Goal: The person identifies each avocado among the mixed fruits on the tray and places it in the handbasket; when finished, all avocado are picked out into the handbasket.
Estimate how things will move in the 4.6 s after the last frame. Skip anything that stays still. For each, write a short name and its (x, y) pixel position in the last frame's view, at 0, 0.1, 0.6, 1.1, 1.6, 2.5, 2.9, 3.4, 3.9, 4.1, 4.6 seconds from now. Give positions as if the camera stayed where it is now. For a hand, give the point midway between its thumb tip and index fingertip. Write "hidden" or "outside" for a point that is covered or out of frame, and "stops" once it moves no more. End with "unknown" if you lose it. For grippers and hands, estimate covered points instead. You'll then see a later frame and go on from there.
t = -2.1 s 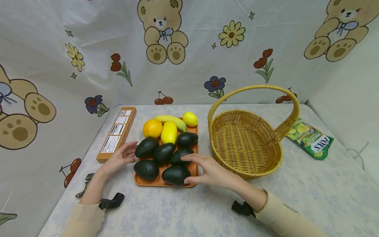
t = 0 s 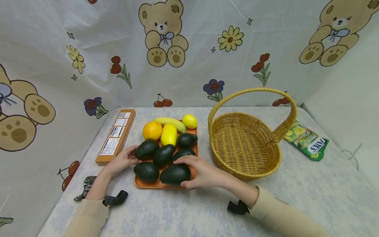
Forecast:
dark green avocado: (175, 174) (177, 171) (205, 147) (232, 143) (232, 153) (230, 160) stops
dark green avocado: (184, 155) (184, 155) (184, 155) (184, 155) (184, 155) (184, 155) (184, 155) (184, 155) (184, 162) stops
right hand: (180, 175) (182, 172) (212, 149) (238, 143) (237, 152) (234, 150) (212, 153) (185, 162) (184, 159) (184, 160) (185, 163)

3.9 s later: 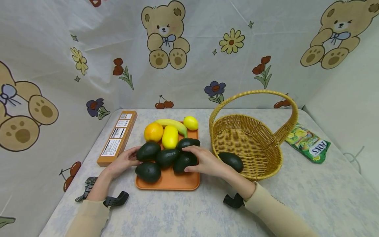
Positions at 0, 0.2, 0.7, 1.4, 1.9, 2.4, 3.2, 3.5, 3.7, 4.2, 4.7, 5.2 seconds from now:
dark green avocado: (185, 163) (185, 163) (184, 165) (190, 158) (225, 143) (246, 142) (245, 147) (245, 147) (243, 142) stops
right hand: (185, 161) (186, 162) (186, 164) (193, 157) (231, 142) (250, 141) (251, 144) (251, 142) (248, 136) (194, 151) (169, 152) (165, 158)

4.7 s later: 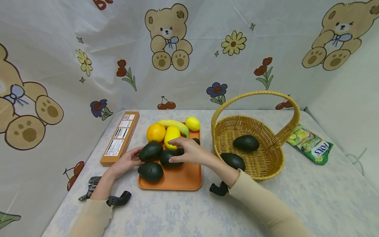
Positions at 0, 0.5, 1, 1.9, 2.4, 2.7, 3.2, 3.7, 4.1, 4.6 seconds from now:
dark green avocado: (171, 158) (170, 159) (170, 159) (214, 136) (244, 138) (249, 144) (250, 151) (252, 155) stops
right hand: (171, 152) (167, 158) (168, 159) (212, 136) (243, 136) (250, 143) (249, 150) (251, 154) (252, 149) (200, 152)

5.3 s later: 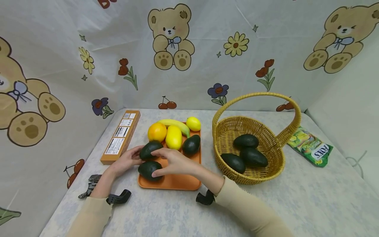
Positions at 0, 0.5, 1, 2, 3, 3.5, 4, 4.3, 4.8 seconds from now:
dark green avocado: (151, 171) (151, 171) (152, 166) (238, 136) (230, 143) stops
right hand: (154, 164) (153, 169) (156, 166) (243, 134) (232, 143) (232, 143) (230, 135) (201, 146) (187, 142)

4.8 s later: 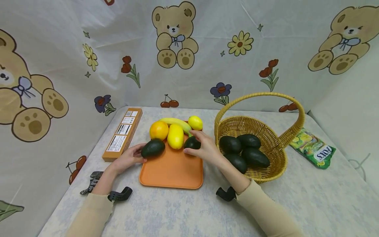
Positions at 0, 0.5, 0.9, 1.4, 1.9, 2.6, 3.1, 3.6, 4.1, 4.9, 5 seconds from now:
dark green avocado: (192, 145) (192, 145) (190, 148) (189, 148) (185, 146) (232, 137) (248, 143) (248, 143) (247, 143) stops
right hand: (189, 141) (191, 143) (189, 147) (188, 148) (186, 146) (236, 136) (251, 141) (250, 143) stops

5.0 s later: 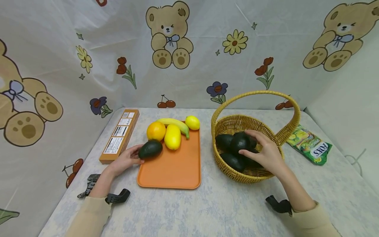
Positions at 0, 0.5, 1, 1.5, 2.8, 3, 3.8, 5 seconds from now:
dark green avocado: (150, 149) (150, 149) (150, 149) (150, 150) (148, 147) (148, 143) (208, 133) (268, 141)
right hand: (246, 142) (215, 138) (166, 140) (151, 145) (151, 148) (151, 144) (213, 132) (273, 142)

